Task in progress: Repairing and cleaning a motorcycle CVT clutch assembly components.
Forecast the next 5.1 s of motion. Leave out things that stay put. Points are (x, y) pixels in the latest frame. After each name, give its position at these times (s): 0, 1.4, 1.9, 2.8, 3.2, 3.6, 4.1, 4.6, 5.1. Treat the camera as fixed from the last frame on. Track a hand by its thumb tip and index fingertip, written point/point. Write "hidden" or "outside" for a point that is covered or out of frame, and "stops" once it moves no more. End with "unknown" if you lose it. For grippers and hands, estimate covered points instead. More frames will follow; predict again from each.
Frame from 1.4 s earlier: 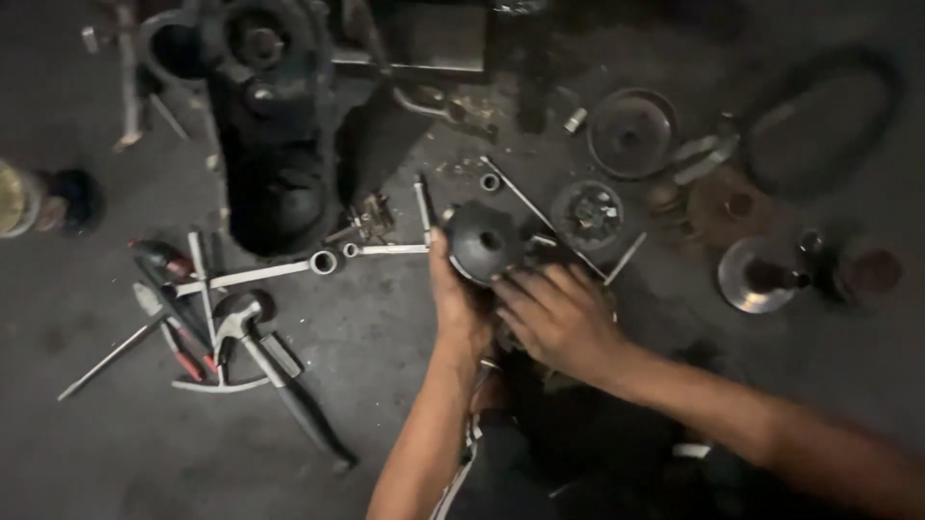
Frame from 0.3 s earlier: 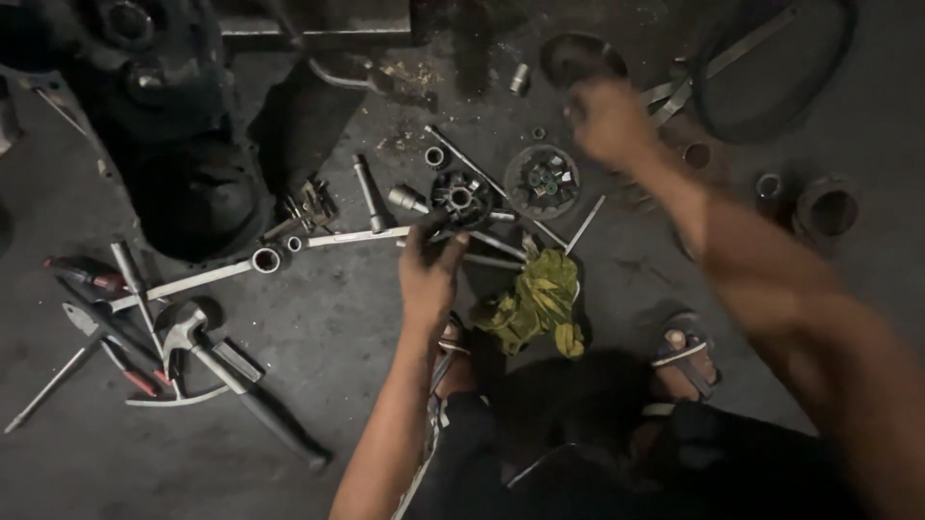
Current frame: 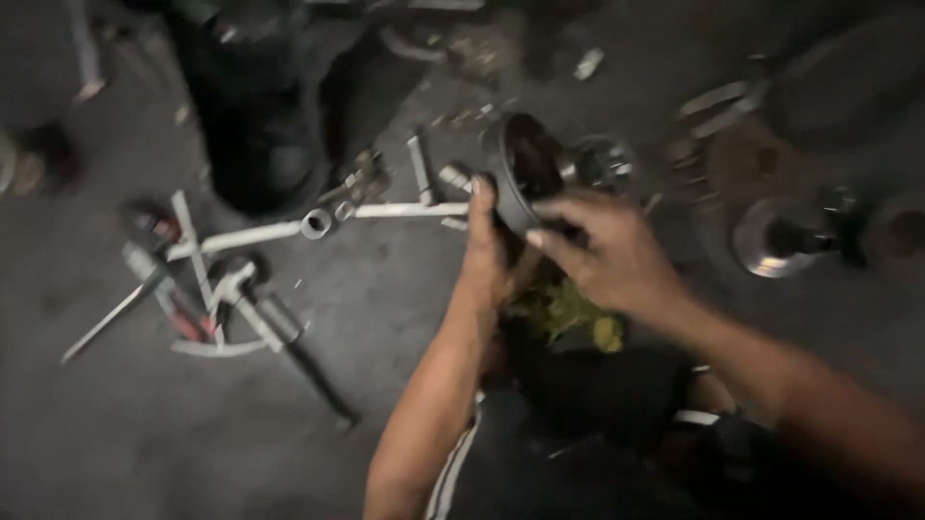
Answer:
round clutch bell drum: (523, 173) (536, 210) (549, 213) (735, 11) (710, 58) (731, 50) stops
yellow-green rag: (574, 313) (574, 313) (574, 313) (574, 313) (649, 274) (607, 299) (571, 351) (551, 318) (553, 322)
rusty clutch shoe assembly: (899, 234) (899, 234) (899, 234) (899, 234) (899, 234) (899, 234) outside outside outside
left hand: (479, 185)/(529, 170) (440, 194)/(518, 176) (459, 199)/(522, 185) (605, 282)/(605, 248) (619, 304)/(618, 259) (590, 334)/(597, 298) (541, 340)/(536, 318) (529, 312)/(515, 298) (528, 312)/(516, 302)
right hand: (537, 231)/(538, 202) (559, 325)/(549, 268) (541, 303)/(534, 259) (714, 78)/(720, 58) (721, 73)/(725, 47) (867, 147)/(865, 106) outside (883, 266)/(917, 245) outside

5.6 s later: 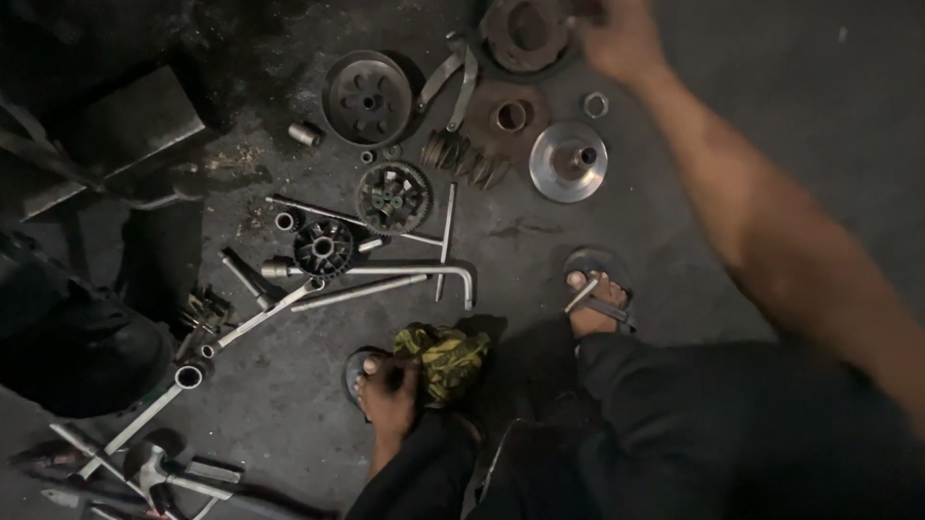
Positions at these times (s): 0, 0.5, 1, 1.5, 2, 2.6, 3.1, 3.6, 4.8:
yellow-green rag: (441, 361) (441, 358) (446, 358) (445, 352) (445, 351) (432, 341) (271, 284) (356, 168) (348, 109)
shiny pulley face with shaft: (568, 162) (562, 158) (544, 170) (519, 157) stops
large steel nut: (596, 104) (596, 104) (596, 104) (597, 94) (530, 100) (410, 110) hidden hidden hidden
left hand: (413, 363)/(404, 362) (414, 356)/(400, 356) (413, 357)/(401, 356) (415, 353)/(400, 349) (419, 350)/(406, 346) (403, 320)/(400, 320) (198, 314)/(188, 289) (242, 297)/(230, 215) (254, 171)/(288, 148)
right hand: (569, 22)/outside (572, 166)/(573, 136) (551, 174)/(559, 149) (605, 117)/(604, 81) (542, 120)/(545, 92) (489, 203)/(471, 157) unknown

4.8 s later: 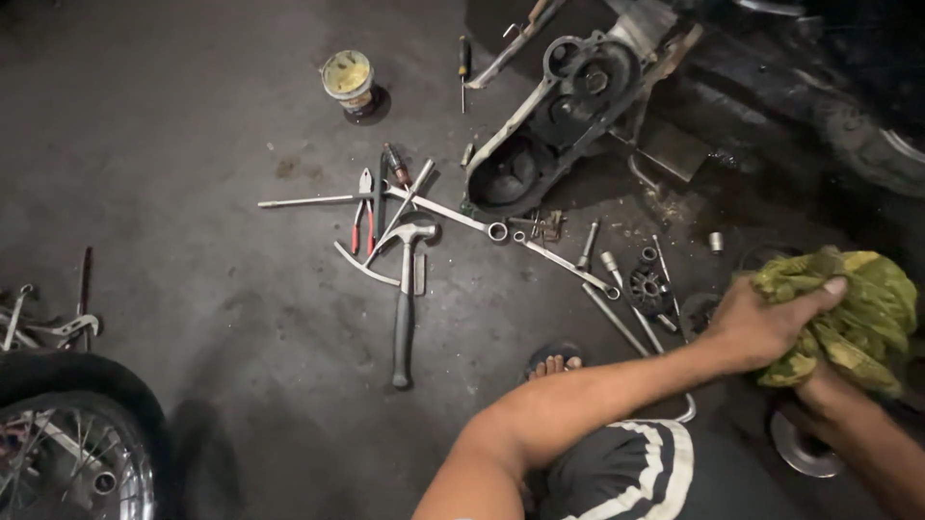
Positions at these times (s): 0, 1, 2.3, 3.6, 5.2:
yellow-green rag: (841, 318) (802, 341) (779, 358) (783, 454) hidden
claw hammer with dark grip: (405, 299) (405, 299) (405, 299) (419, 194) (374, 173)
left hand: (846, 291)/(826, 295) (817, 348)/(802, 331) (829, 371)/(844, 365) (440, 228)/(430, 223) (559, 142)/(544, 126)
right hand: (884, 350)/(869, 327) (829, 349)/(825, 326) (779, 360)/(771, 331) (814, 440)/(791, 405) unknown

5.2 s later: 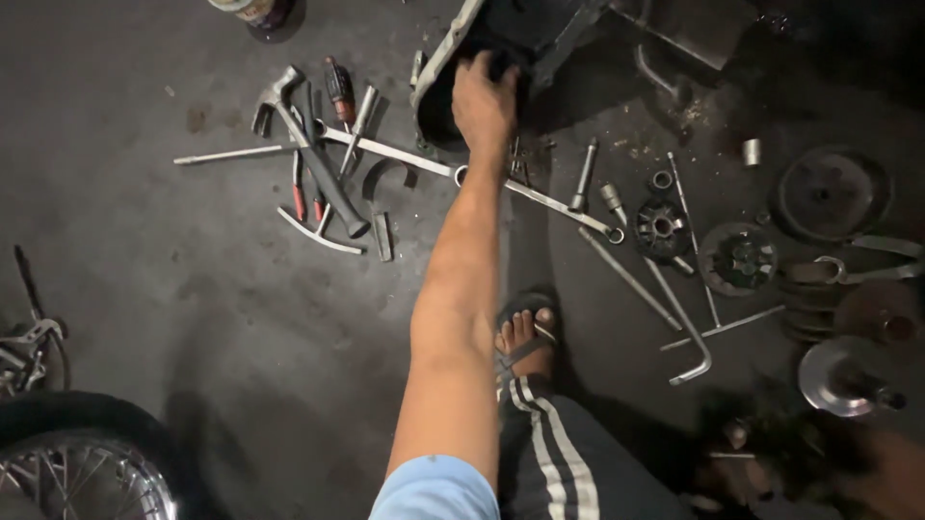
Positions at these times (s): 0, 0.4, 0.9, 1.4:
left hand: (514, 70)/(492, 51) (514, 67)/(505, 58) (562, 159)/(552, 142) (581, 116)/(570, 88)

